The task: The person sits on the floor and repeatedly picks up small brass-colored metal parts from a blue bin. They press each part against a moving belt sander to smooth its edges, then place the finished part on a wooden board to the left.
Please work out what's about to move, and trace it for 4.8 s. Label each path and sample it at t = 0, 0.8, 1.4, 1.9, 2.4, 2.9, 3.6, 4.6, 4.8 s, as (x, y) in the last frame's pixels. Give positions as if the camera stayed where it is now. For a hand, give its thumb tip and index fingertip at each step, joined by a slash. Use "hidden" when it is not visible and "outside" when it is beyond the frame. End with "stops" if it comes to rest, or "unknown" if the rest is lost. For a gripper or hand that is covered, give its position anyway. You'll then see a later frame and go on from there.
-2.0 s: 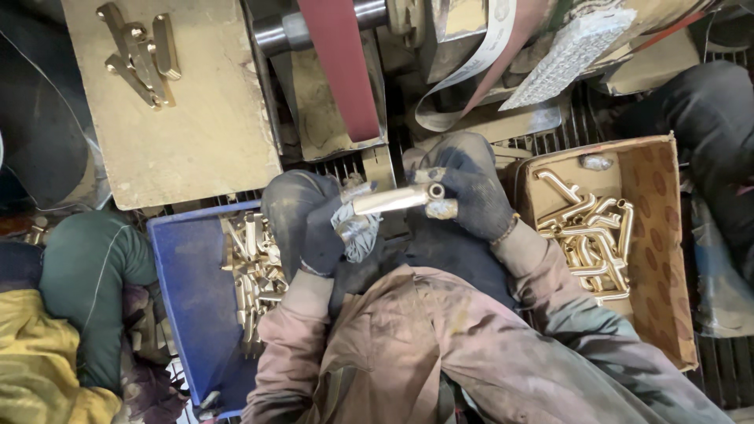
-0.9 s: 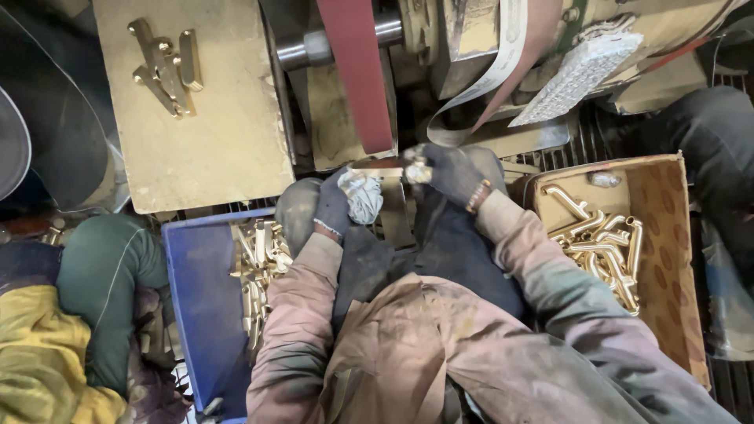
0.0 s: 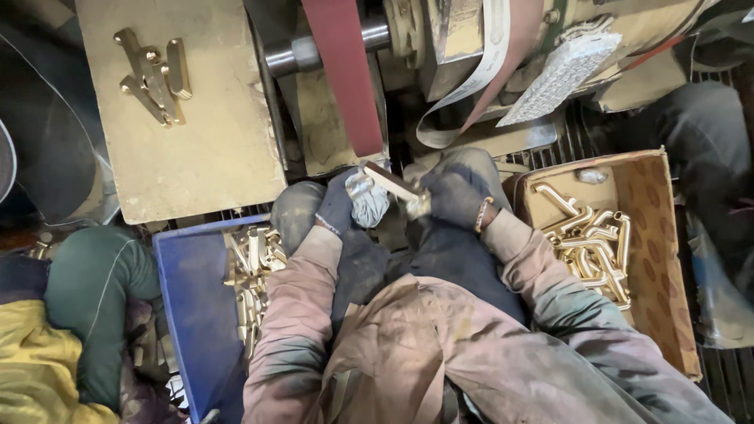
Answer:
brass lever handle: (390, 183) (381, 186) (377, 195) (340, 240) (227, 287) hidden hidden hidden hidden
brass lever handle: (178, 67) (178, 67) (178, 67) (178, 67) (178, 67) (178, 67) (178, 67) (178, 59) (197, 60)
gray-blue cloth rag: (368, 201) (364, 191) (359, 205) (330, 255) (234, 292) (275, 297) (270, 283) hidden hidden
left hand: (366, 180)/(370, 169) (366, 173)/(369, 171) (358, 189)/(364, 174) (334, 243)/(328, 225) (220, 284)/(213, 279) (276, 280)/(274, 275) (265, 271)/(263, 266) (196, 91)/(186, 86) (206, 93)/(203, 87)
right hand: (412, 207)/(423, 192) (386, 212)/(392, 200) (387, 223)/(391, 206) (385, 232)/(381, 213) (385, 229)/(378, 215) (383, 229)/(376, 213) (381, 226)/(377, 210) (378, 217)/(373, 205) (378, 214)/(376, 203)

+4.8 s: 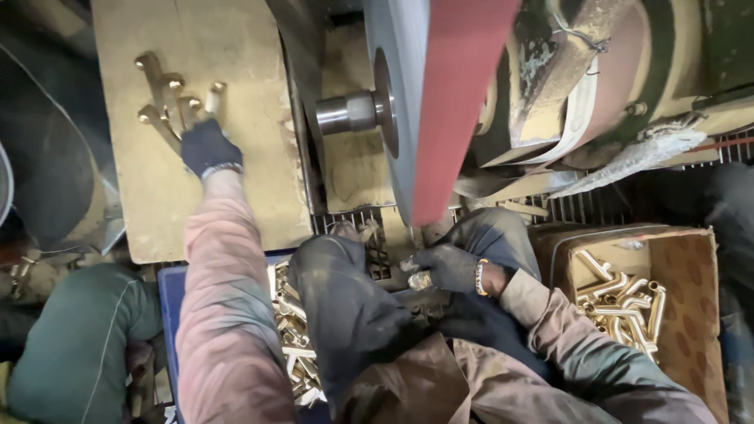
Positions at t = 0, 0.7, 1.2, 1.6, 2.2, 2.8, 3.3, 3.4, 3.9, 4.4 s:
brass lever handle: (213, 104) (257, 172) (228, 248) (372, 305) (449, 324) (418, 336) (409, 315) (405, 302) (384, 239) (383, 235)
gray-blue cloth rag: hidden hidden (248, 297) (357, 362) (389, 376) (376, 353) (372, 349) (369, 337) (357, 263) (360, 257)
left hand: (221, 137)/(217, 131) (262, 197)/(250, 191) (251, 278)/(243, 270) (355, 335)/(348, 310) (390, 357)/(398, 334) (359, 318)/(361, 303) (349, 311)/(350, 293) (349, 306)/(353, 286) (345, 240)/(348, 231) (344, 237)/(349, 226)
right hand: (414, 285)/(407, 268) (413, 289)/(418, 271) (417, 285)/(412, 269) (423, 360)/(412, 320) (438, 354)/(430, 331) (447, 375)/(438, 330) (446, 329)/(435, 297) (446, 306)/(432, 282) (416, 240)/(407, 230) (412, 233)/(408, 233)

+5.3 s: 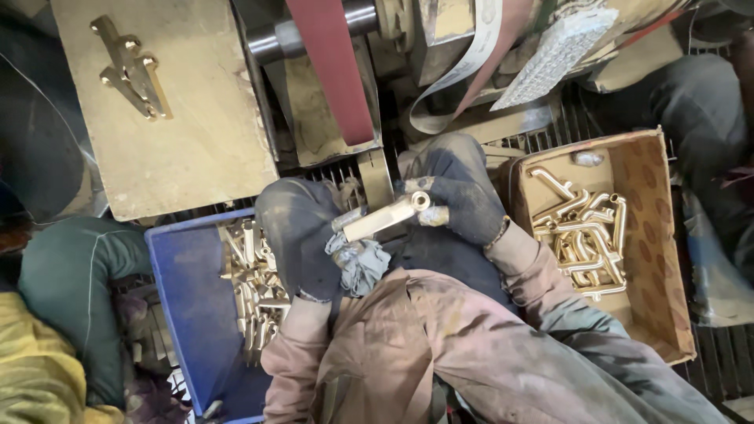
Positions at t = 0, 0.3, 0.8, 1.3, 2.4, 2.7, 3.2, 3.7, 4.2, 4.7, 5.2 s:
brass lever handle: (385, 217) (390, 231) (388, 175) (386, 149) (379, 146) (371, 150) (380, 146) (371, 149) (383, 143) (372, 147) (393, 185)
gray-blue cloth rag: (362, 264) (361, 269) (364, 210) (372, 177) (369, 173) (359, 174) (373, 172) (362, 172) (374, 171) (364, 169) (367, 219)
left hand: (335, 224)/(337, 204) (337, 234)/(340, 212) (363, 186)/(369, 169) (361, 154)/(367, 145) (350, 156)/(355, 142) (342, 156)/(348, 142) (357, 157)/(359, 147) (344, 155)/(348, 140) (356, 154)/(360, 144) (343, 148)/(348, 135) (359, 193)/(366, 176)
right hand: (418, 219)/(406, 186) (419, 244)/(406, 210) (413, 191)/(417, 164) (407, 156)/(414, 137) (404, 145)/(402, 127) (385, 141)/(385, 132) (403, 141)/(399, 129) (387, 140)/(386, 137) (404, 136)/(399, 134) (387, 135)/(383, 135) (430, 196)/(423, 171)

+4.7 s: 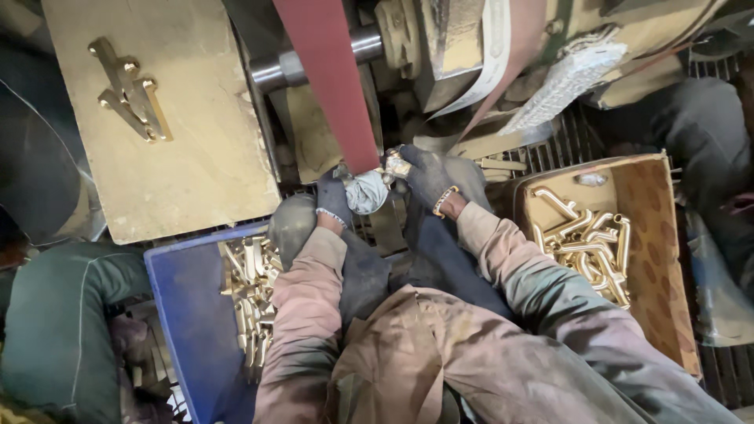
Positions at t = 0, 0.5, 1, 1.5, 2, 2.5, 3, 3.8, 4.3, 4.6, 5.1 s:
brass lever handle: (375, 172) (398, 216) (400, 257) (405, 262) (380, 213) (377, 197) (374, 198) (311, 259) (259, 303) hidden hidden
gray-blue cloth rag: (366, 192) (371, 248) (371, 293) (378, 297) (366, 236) (363, 211) (361, 215) (311, 286) (262, 308) (275, 301) (280, 289)
left hand: (345, 171)/(350, 158) (363, 223)/(370, 205) (369, 275)/(369, 242) (377, 278)/(375, 249) (365, 219)/(365, 199) (363, 189)/(364, 184) (362, 193)/(362, 184) (270, 271)/(278, 256) (238, 305)/(241, 298) (261, 288)/(268, 281) (258, 278)/(267, 272)
right hand: (391, 164)/(387, 163) (436, 230)/(429, 204) (432, 271)/(424, 240) (430, 279)/(422, 245) (396, 236)/(391, 222) (381, 225)/(386, 212) (388, 228)/(383, 220) (383, 252)/(374, 235) (378, 243)/(383, 227) (375, 238)/(370, 221) (374, 238)/(368, 223)

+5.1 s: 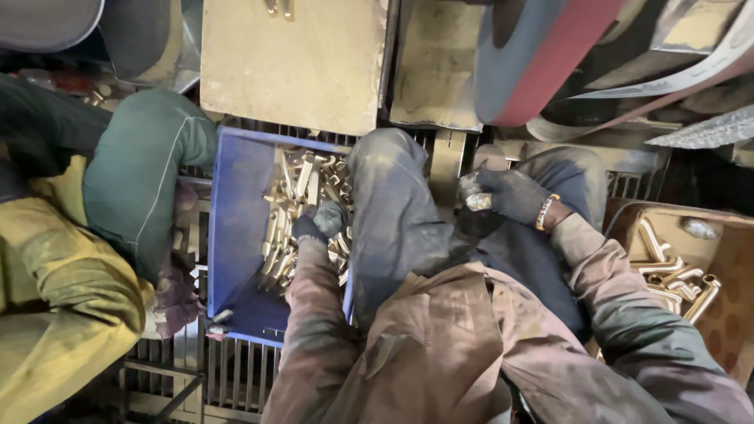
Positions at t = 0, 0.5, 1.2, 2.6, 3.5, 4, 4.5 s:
brass lever handle: outside outside outside (315, 66) (310, 130) (338, 157) (502, 229)
gray-blue cloth rag: (330, 218) (356, 209) (288, 49) hidden (307, 152) (318, 193) (444, 248)
left hand: (314, 200)/(323, 197) (357, 206)/(355, 183) (293, 47)/(281, 46) (312, 103)/(304, 103) (302, 144)/(299, 139) (306, 173)/(303, 172) (434, 212)/(435, 200)
right hand: (472, 204)/(467, 187) (474, 209)/(468, 193) (474, 203)/(467, 188) (469, 202)/(461, 189) (477, 204)/(466, 198) (477, 209)/(474, 193) (521, 238)/(516, 204)

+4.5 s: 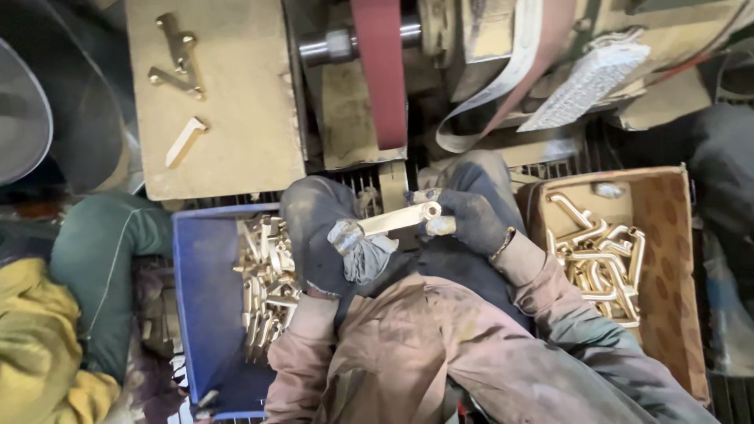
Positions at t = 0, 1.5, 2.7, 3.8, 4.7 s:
brass lever handle: (398, 219) (390, 153) (414, 223) (418, 226) (420, 154)
gray-blue cloth rag: (364, 252) (368, 182) (382, 262) (385, 260) (399, 181)
left hand: (346, 221)/(344, 211) (354, 164)/(358, 152) (381, 233)/(369, 214) (374, 231)/(374, 215) (391, 160)/(396, 157)
right hand: (425, 223)/(414, 196) (413, 146)/(409, 148) (440, 222)/(427, 193) (439, 244)/(431, 213) (438, 165)/(448, 148)

